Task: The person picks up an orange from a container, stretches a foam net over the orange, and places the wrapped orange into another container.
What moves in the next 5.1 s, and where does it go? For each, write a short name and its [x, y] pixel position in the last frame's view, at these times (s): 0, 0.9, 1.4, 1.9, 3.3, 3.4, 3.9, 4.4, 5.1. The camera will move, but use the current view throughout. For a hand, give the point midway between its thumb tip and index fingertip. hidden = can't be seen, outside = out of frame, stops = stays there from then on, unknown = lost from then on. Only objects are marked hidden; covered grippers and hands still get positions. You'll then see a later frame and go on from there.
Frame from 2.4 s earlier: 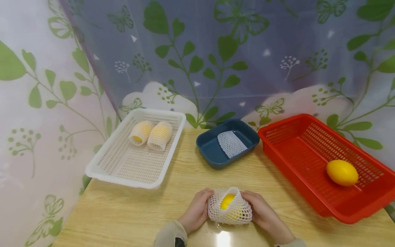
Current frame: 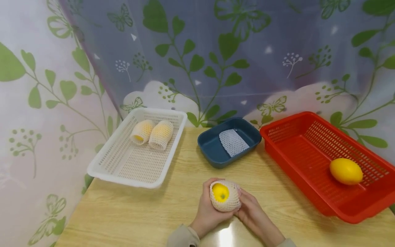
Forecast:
orange: [223, 196] [223, 195] [223, 195] [223, 196] [231, 193] [232, 192] [229, 188] [228, 188] [221, 187]
white foam net: [226, 197] [224, 198] [224, 200] [225, 204] [233, 196] [232, 196] [229, 193] [228, 192] [222, 189]
left hand: [225, 190] [225, 192] [226, 192] [223, 190] [223, 186] [221, 184] [216, 181] [217, 182] [221, 181]
right hand: [232, 186] [232, 186] [233, 187] [231, 191] [239, 184] [241, 182] [241, 183] [238, 186] [232, 188]

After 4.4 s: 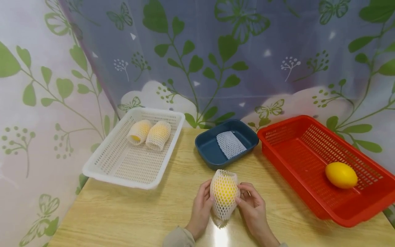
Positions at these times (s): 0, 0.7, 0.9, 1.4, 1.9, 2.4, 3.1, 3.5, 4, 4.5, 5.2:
orange: [225, 190] [217, 189] [215, 190] [205, 191] [165, 175] [138, 154] [127, 146] [127, 154] [129, 154] [131, 155] [127, 152]
white foam net: [225, 194] [218, 191] [217, 193] [206, 194] [167, 180] [140, 155] [129, 147] [127, 156] [129, 156] [130, 158] [126, 153]
left hand: [214, 184] [218, 183] [217, 182] [207, 182] [173, 170] [148, 149] [135, 145] [134, 152] [133, 151] [134, 150] [158, 154]
right hand: [235, 188] [228, 190] [227, 188] [225, 181] [198, 159] [170, 154] [166, 156] [167, 157] [166, 157] [166, 157] [186, 150]

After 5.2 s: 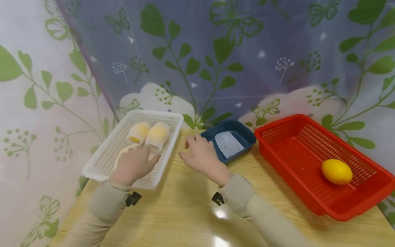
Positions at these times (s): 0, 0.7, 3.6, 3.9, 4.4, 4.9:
orange: [336, 172] [336, 172] [316, 164] [315, 159] [308, 150] [287, 150]
left hand: [157, 155] [214, 148] [274, 153] [272, 155] [262, 175] [247, 193]
right hand: [185, 150] [240, 135] [300, 158] [300, 152] [294, 142] [277, 145]

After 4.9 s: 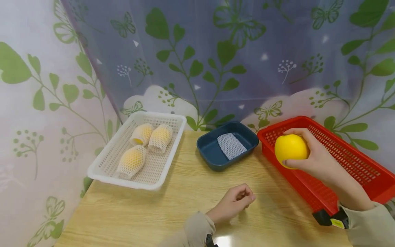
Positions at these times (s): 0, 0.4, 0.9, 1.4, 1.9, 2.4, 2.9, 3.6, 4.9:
orange: [291, 151] [271, 160] [249, 177] [234, 191] [226, 197] [225, 201] stops
left hand: [251, 194] [238, 199] [231, 192] [229, 189] [227, 190] [227, 195] stops
right hand: [280, 146] [261, 155] [242, 172] [228, 186] [225, 191] [230, 176] [229, 152] [228, 144] [227, 150]

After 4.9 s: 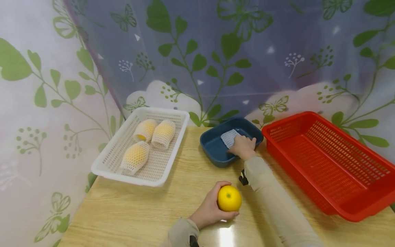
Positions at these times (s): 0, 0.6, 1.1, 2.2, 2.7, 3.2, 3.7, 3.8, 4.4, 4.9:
white foam net: [231, 139] [231, 136] [232, 130] [226, 145] [226, 164] [225, 172] [226, 173] [228, 175] [232, 186] [231, 196]
left hand: [232, 194] [233, 194] [230, 189] [221, 160] [219, 160] [219, 165] [213, 172] [210, 172] [212, 169] [212, 180]
right hand: [231, 146] [233, 141] [235, 133] [230, 158] [227, 178] [229, 171] [244, 164] [246, 166] [243, 169] [240, 180]

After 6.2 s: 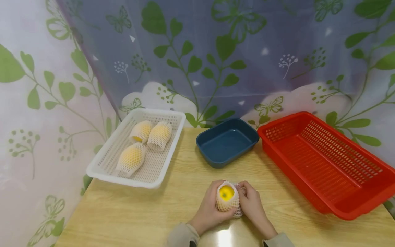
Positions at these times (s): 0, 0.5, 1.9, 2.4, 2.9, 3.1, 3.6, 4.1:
orange: [226, 197] [220, 196] [216, 192] [218, 195] [220, 196] [222, 196] [227, 191] [226, 187]
white foam net: [228, 200] [222, 197] [217, 195] [219, 203] [221, 203] [222, 200] [228, 194] [226, 191]
left hand: [230, 192] [225, 191] [220, 188] [220, 191] [214, 182] [213, 181] [218, 184] [213, 181]
right hand: [234, 183] [227, 182] [228, 181] [223, 188] [225, 188] [228, 185] [235, 181] [238, 183]

